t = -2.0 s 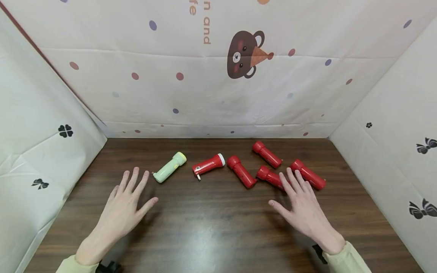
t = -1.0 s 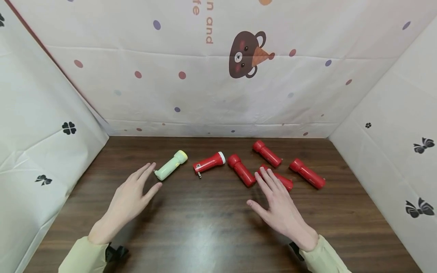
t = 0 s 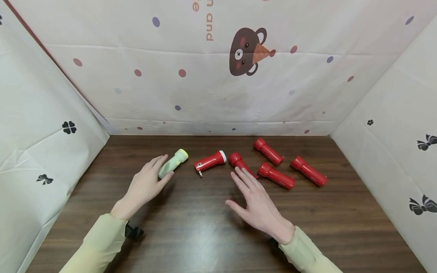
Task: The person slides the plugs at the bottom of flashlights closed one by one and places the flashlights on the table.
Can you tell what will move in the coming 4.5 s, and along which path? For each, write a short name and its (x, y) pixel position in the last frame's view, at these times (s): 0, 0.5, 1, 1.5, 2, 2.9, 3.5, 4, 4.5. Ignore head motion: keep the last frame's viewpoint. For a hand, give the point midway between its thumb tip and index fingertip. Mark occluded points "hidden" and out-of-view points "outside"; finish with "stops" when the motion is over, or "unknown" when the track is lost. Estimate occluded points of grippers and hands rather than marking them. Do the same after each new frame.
pale green flashlight: (173, 163) (173, 163) (173, 163) (175, 163) (175, 162) (174, 160) (178, 161) (179, 160) (183, 161)
left hand: (169, 165) (172, 163) (173, 163) (174, 163) (175, 164) (174, 158) (178, 157) (179, 156) (183, 157)
right hand: (230, 189) (223, 190) (218, 190) (212, 189) (207, 188) (199, 185) (194, 183) (191, 183) (190, 181)

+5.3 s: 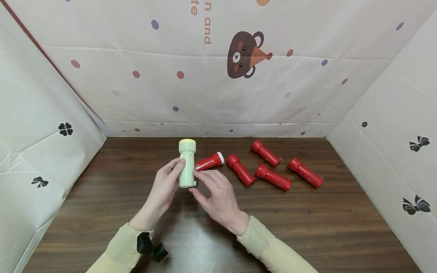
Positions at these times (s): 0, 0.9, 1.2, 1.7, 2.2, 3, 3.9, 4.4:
pale green flashlight: (187, 164) (191, 170) stops
left hand: (187, 160) (192, 169) stops
right hand: (191, 182) (196, 189) (197, 190) stops

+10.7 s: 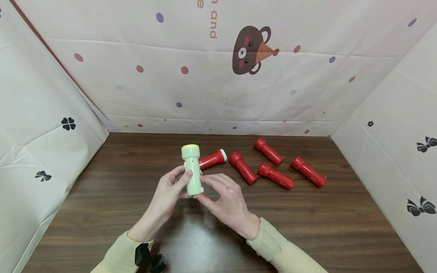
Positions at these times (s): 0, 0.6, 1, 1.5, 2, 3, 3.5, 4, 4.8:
pale green flashlight: (193, 170) (192, 171) (189, 173) (185, 178) (180, 181) (170, 188) (169, 190) (166, 191) (165, 191)
left hand: (193, 170) (192, 171) (189, 172) (184, 175) (179, 180) (169, 187) (167, 189) (165, 190) (163, 191)
right hand: (197, 188) (196, 190) (194, 192) (190, 196) (184, 199) (175, 209) (174, 211) stops

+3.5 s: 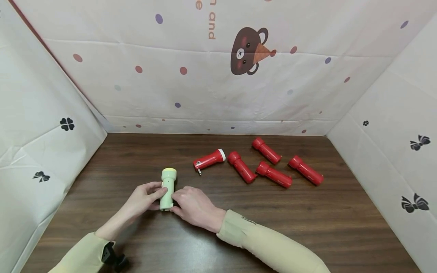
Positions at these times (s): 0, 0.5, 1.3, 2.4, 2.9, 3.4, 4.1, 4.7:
left hand: (166, 189) (164, 190) (162, 190) (159, 190) (159, 189) (158, 189) (155, 178) (161, 173)
right hand: (174, 210) (172, 210) (170, 210) (167, 210) (167, 210) (166, 210) (166, 204) (176, 202)

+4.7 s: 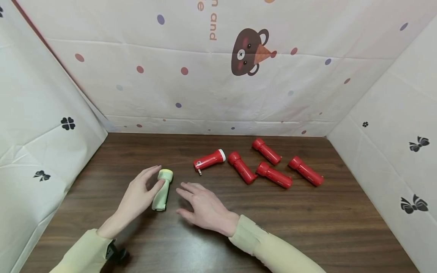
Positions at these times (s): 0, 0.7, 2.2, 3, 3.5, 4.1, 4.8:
left hand: (162, 173) (175, 168) (203, 156) (212, 155) (213, 160) (210, 163) (209, 153)
right hand: (176, 202) (192, 195) (208, 176) (213, 172) (214, 172) (216, 171) (213, 166)

